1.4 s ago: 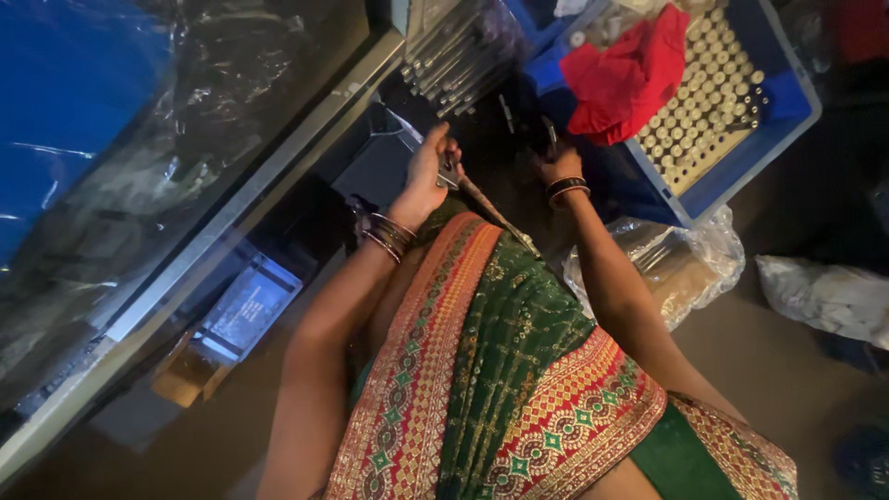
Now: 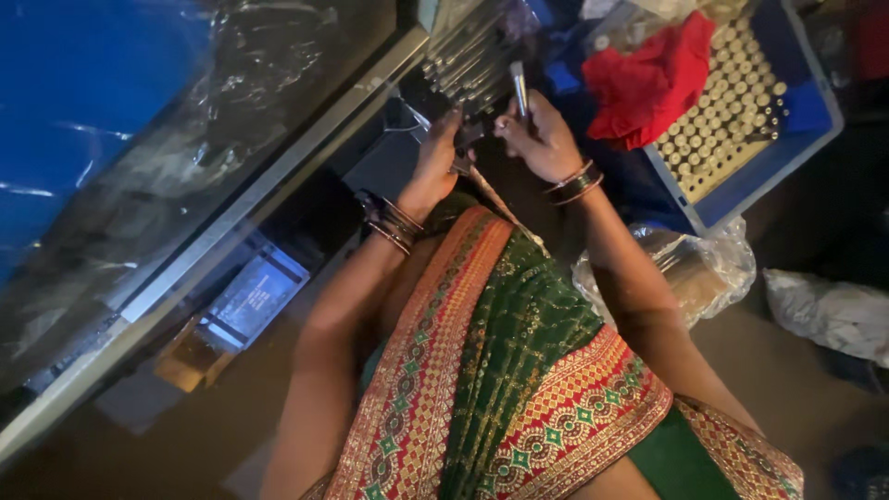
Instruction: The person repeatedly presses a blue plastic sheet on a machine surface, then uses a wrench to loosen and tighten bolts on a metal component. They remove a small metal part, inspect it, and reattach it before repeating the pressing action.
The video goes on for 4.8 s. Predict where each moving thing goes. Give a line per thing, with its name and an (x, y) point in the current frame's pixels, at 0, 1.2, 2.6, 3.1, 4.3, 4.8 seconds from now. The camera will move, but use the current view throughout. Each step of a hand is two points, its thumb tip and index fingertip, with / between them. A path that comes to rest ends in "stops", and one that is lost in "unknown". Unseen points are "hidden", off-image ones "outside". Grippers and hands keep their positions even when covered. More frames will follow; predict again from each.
shiny metal rod: (520, 92) (483, 125) (554, 113) (547, 65) hidden hidden
flat metal gauge block: (461, 161) (466, 161) (475, 179) (471, 170) (489, 173) (470, 170)
notched metal gauge plate: (469, 132) (473, 135) (527, 141) (496, 109) (521, 116) (495, 145)
left hand: (454, 114)/(464, 111) (464, 111)/(474, 118) (491, 131)/(496, 131) (487, 122)/(486, 138) (498, 132)/(517, 140) (493, 119)/(500, 135)
right hand: (503, 125)/(511, 117) (487, 135)/(490, 132) (532, 140)/(547, 132) (552, 89)/(550, 73) (500, 133)/(524, 114) (503, 163)/(511, 147)

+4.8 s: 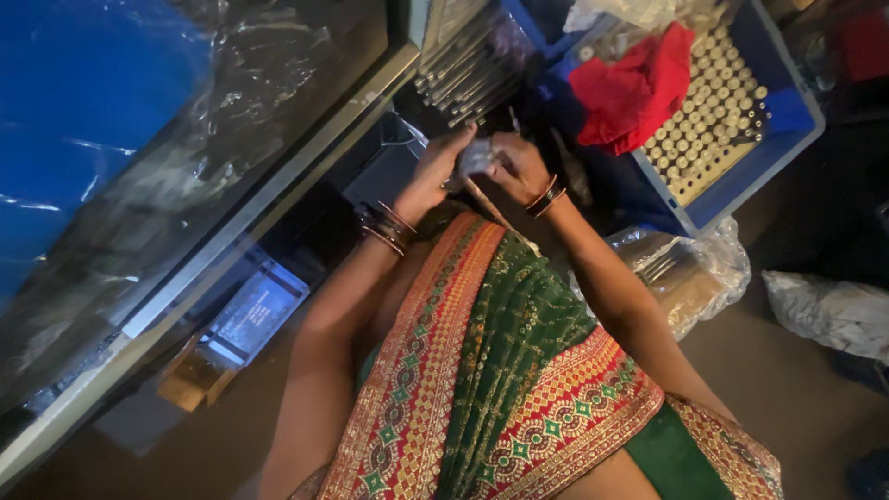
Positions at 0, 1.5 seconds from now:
notched metal gauge plate: (476, 156) (496, 190)
left hand: (473, 130)/(480, 146) (511, 153)/(506, 156)
right hand: (484, 172)/(492, 157) (502, 167)/(503, 159)

